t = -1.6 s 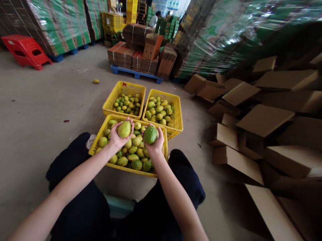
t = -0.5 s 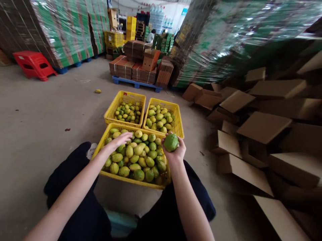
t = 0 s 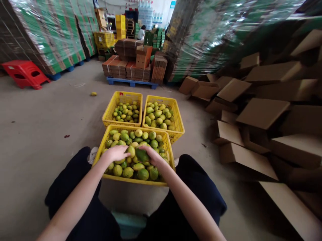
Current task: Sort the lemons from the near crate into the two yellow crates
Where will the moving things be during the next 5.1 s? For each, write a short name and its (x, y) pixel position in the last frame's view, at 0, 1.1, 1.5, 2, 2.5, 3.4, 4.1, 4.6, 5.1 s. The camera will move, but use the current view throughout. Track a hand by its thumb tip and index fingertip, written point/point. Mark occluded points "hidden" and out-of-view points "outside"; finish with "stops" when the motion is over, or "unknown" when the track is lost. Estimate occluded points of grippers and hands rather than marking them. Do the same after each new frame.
large dark green lemon: (142, 155) (167, 125) hidden hidden hidden hidden hidden hidden hidden
mottled olive-yellow lemon: hidden hidden hidden (135, 157) (148, 146) (161, 140) (158, 141) (158, 136) (147, 133)
long pale yellow-green lemon: hidden hidden hidden hidden hidden hidden (142, 142) (146, 133) (131, 126)
left hand: (129, 155)/(128, 151) (128, 173)/(132, 170) (126, 178)/(131, 170) (137, 164)/(137, 153) (121, 148)/(120, 150) (116, 168)/(119, 171) (137, 146)/(141, 134) (146, 138)/(144, 127) (130, 120)/(135, 120)
right hand: (139, 148)/(139, 149) (171, 130)/(172, 129) (150, 150)/(155, 148) (139, 158)/(143, 151) (147, 140)/(146, 142) (165, 134)/(159, 136) (160, 134)/(156, 138) (159, 129)/(154, 132) (148, 129)/(148, 130)

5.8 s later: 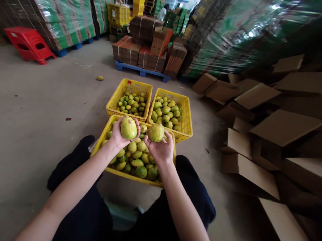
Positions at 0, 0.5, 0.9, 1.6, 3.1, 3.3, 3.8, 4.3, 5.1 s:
long pale yellow-green lemon: (129, 128) (133, 129) (135, 129) (140, 131) (136, 128) (137, 127) (140, 126) (135, 124) (135, 127)
left hand: (129, 115)/(134, 120) (131, 118)/(134, 121) (135, 117)/(138, 121) (144, 123)/(146, 122) (136, 115)/(138, 117) (135, 116)/(141, 116) (137, 120)/(144, 119) (133, 114)/(145, 119) (134, 117)/(143, 122)
right hand: (163, 128)/(154, 128) (150, 134)/(155, 129) (155, 129)/(155, 131) (158, 132)/(157, 124) (145, 141)/(160, 131) (151, 133)/(157, 128) (159, 129)/(153, 130) (167, 126)/(160, 129) (171, 128)/(161, 127)

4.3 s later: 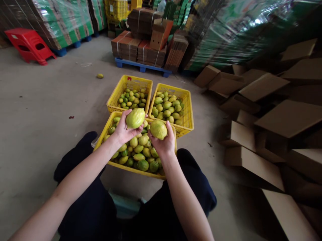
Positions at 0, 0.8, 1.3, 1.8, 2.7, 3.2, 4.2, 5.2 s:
mottled olive-yellow lemon: (158, 129) (161, 127) (148, 128) (146, 126) (142, 122) (142, 121) (134, 121) (133, 127)
long pale yellow-green lemon: (135, 118) (135, 121) (138, 126) (148, 129) (158, 124) (158, 122) (157, 131) (156, 133)
left hand: (132, 109)/(144, 113) (134, 111)/(142, 116) (137, 118)/(143, 118) (148, 123)/(148, 120) (148, 132)/(146, 114) (140, 115)/(143, 117) (134, 111)/(140, 116) (131, 119)/(139, 111)
right hand: (166, 119)/(160, 122) (170, 120)/(161, 120) (137, 129)/(142, 122) (146, 132)/(148, 124) (152, 129)/(162, 117) (160, 121)/(160, 123) (162, 121)/(155, 123) (161, 124)/(157, 120)

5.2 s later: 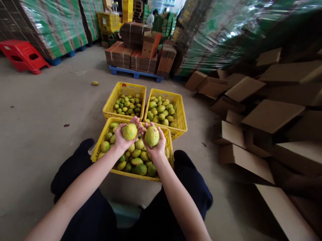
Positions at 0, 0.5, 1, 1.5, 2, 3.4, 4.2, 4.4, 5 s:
mottled olive-yellow lemon: (129, 131) (129, 131) (129, 132) (139, 192) hidden hidden hidden hidden hidden
long pale yellow-green lemon: (152, 136) (152, 136) (151, 136) (177, 133) (170, 133) hidden hidden hidden hidden
left hand: (127, 124)/(134, 116) (127, 122)/(134, 115) (127, 122)/(132, 116) (150, 179)/(149, 180) (127, 128)/(131, 128) (131, 158)/(130, 154) (117, 147)/(119, 138) (116, 148)/(116, 135) (127, 147)/(129, 152)
right hand: (156, 127)/(152, 123) (156, 127)/(152, 123) (157, 127)/(152, 122) (183, 128)/(181, 121) (175, 128)/(173, 121) unknown

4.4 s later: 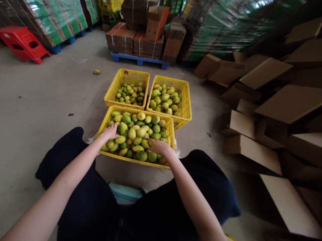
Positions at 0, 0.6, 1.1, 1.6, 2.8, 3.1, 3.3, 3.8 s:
left hand: (118, 136)/(118, 123) (129, 135)/(131, 140) (122, 143)/(122, 143) (115, 136)/(118, 133) (126, 138)/(127, 135) (124, 140)/(124, 136) (128, 141)/(128, 136) (131, 141)/(126, 139)
right hand: (150, 149)/(150, 143) (144, 146)/(145, 139) (139, 136)/(138, 130) (145, 143)/(140, 136) (185, 122)/(180, 124) (187, 122)/(182, 124) (186, 122)/(182, 122) (181, 123)/(175, 123)

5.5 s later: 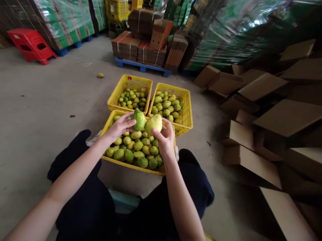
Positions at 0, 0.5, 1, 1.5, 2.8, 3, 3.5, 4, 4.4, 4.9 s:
large yellow lemon: (153, 125) (151, 133) (155, 133) (154, 132) (152, 130) (149, 129) (157, 123) (156, 123) (153, 124) (150, 127)
bright green lemon: (138, 120) (130, 125) (133, 126) (135, 127) (135, 128) (133, 125) (138, 120) (138, 121) (137, 121) (131, 126)
left hand: (137, 122)/(140, 116) (131, 114)/(139, 118) (133, 115)/(140, 112) (134, 115)/(140, 114) (135, 120)/(138, 121) (131, 116)/(135, 118) (144, 129)/(139, 113) (144, 130)/(139, 115) (144, 127)/(139, 115) (132, 117)/(137, 115)
right hand: (152, 130)/(159, 120) (156, 123)/(150, 124) (159, 124)/(156, 119) (162, 122)/(155, 120) (157, 120)/(154, 122) (153, 123)/(152, 122) (148, 127)/(159, 115) (148, 127)/(162, 115) (148, 127)/(153, 117) (148, 128)/(152, 119)

